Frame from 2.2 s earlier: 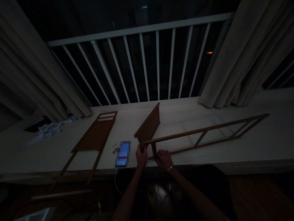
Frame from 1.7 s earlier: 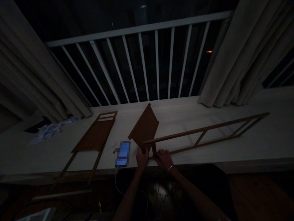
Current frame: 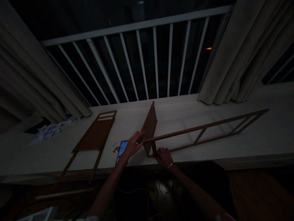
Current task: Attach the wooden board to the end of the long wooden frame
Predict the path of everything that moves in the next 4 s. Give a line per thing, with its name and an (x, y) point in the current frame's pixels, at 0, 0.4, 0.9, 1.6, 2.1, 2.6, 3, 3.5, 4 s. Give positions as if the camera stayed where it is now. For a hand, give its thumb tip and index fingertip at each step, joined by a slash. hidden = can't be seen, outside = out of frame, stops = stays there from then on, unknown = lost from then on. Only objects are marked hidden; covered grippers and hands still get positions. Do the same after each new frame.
left hand: (144, 139)/(146, 132) (144, 141)/(145, 135) (139, 128)/(145, 128) (148, 127)/(147, 125) (149, 125)/(149, 122) stops

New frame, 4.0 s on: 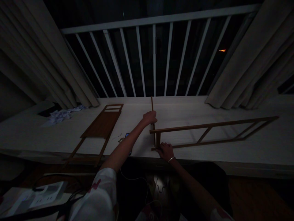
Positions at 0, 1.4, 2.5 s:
left hand: (156, 121)/(155, 117) (157, 120)/(156, 117) (163, 120)/(158, 114)

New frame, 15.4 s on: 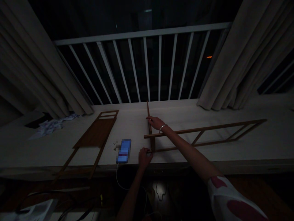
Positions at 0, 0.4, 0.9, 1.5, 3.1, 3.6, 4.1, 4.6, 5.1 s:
small metal hex key: hidden hidden hidden hidden hidden hidden (110, 141) (132, 146) hidden

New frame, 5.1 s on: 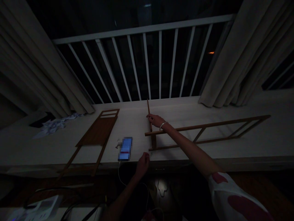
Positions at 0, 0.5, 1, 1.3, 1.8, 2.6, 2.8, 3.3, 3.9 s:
left hand: (149, 158)/(150, 156) (162, 155)/(165, 154) (164, 154)/(167, 153) (164, 154)/(167, 152) (165, 156)/(167, 153) (154, 136)/(156, 127) stops
right hand: (149, 119)/(147, 117) (149, 119)/(147, 117) (149, 119)/(147, 118) (149, 119)/(147, 117) (149, 119)/(147, 117) (149, 118)/(147, 116) (149, 117)/(147, 114) (155, 107)/(153, 107) (161, 162)/(159, 163)

